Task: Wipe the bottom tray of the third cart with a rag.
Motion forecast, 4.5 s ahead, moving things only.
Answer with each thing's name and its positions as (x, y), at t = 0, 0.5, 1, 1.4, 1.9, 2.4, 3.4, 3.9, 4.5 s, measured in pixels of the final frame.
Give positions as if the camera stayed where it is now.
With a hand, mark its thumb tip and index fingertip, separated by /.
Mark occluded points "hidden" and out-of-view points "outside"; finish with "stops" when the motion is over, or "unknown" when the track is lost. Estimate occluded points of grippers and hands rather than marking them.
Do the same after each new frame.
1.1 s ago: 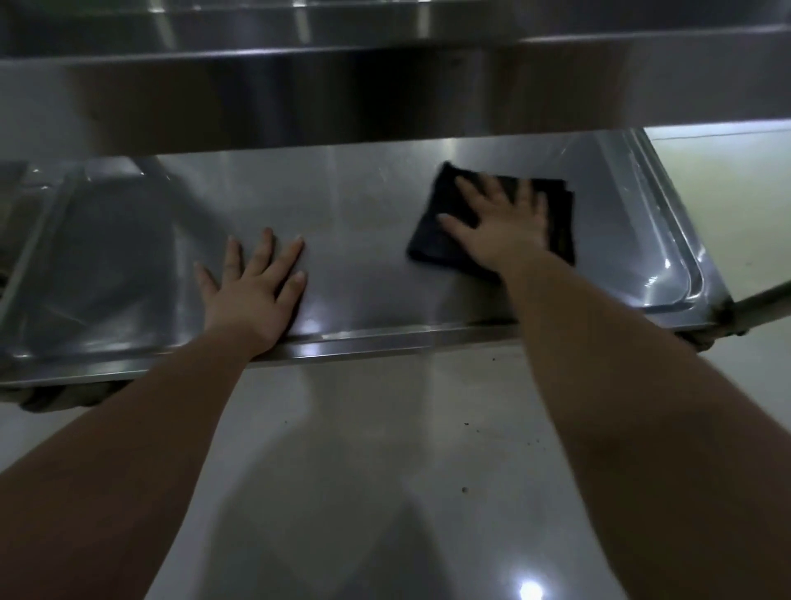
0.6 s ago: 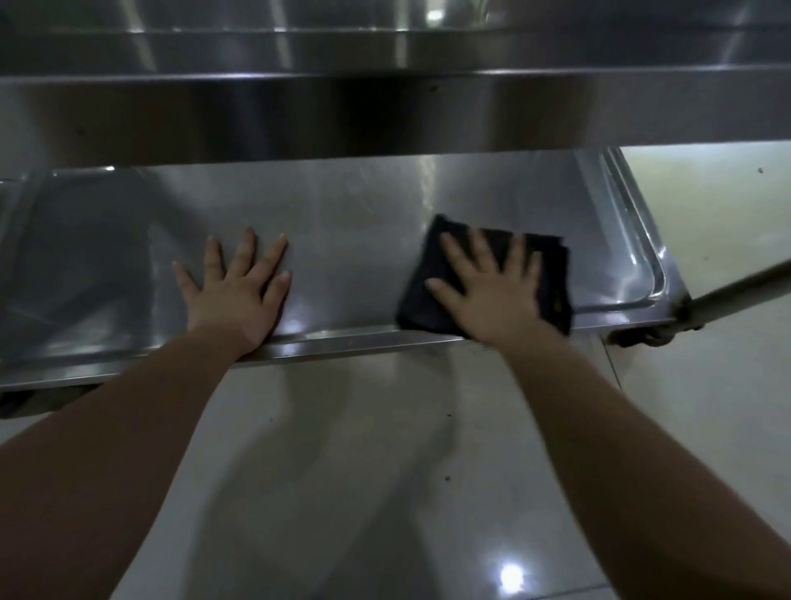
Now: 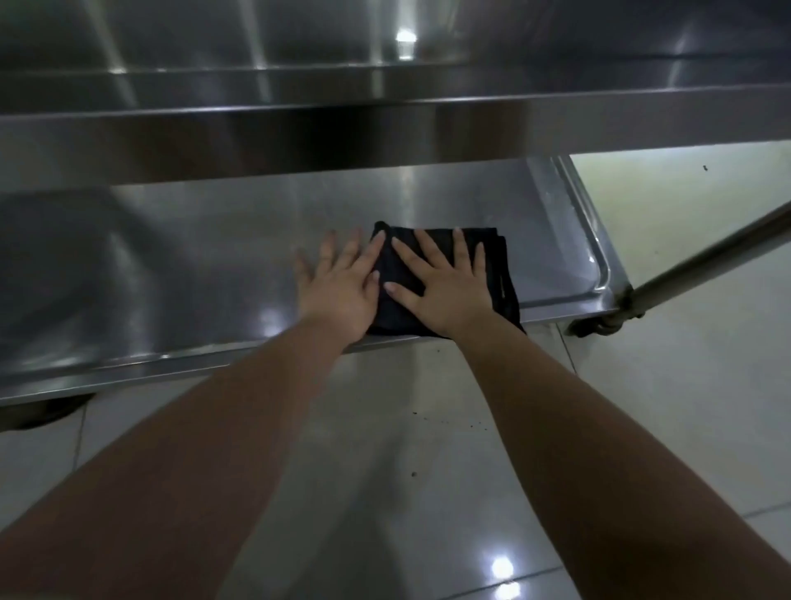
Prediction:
black folded rag: (442, 281) (543, 282) (458, 314) (450, 331) (352, 431) hidden hidden hidden hidden
left hand: (373, 267)/(376, 228) (398, 267)/(393, 231) (453, 270)/(457, 234) (393, 334)/(415, 299) outside/(170, 204) unknown
right hand: (388, 282)/(397, 236) (499, 276)/(518, 238) (499, 288)/(511, 265) (499, 319)/(500, 298) (457, 339)/(432, 255) unknown

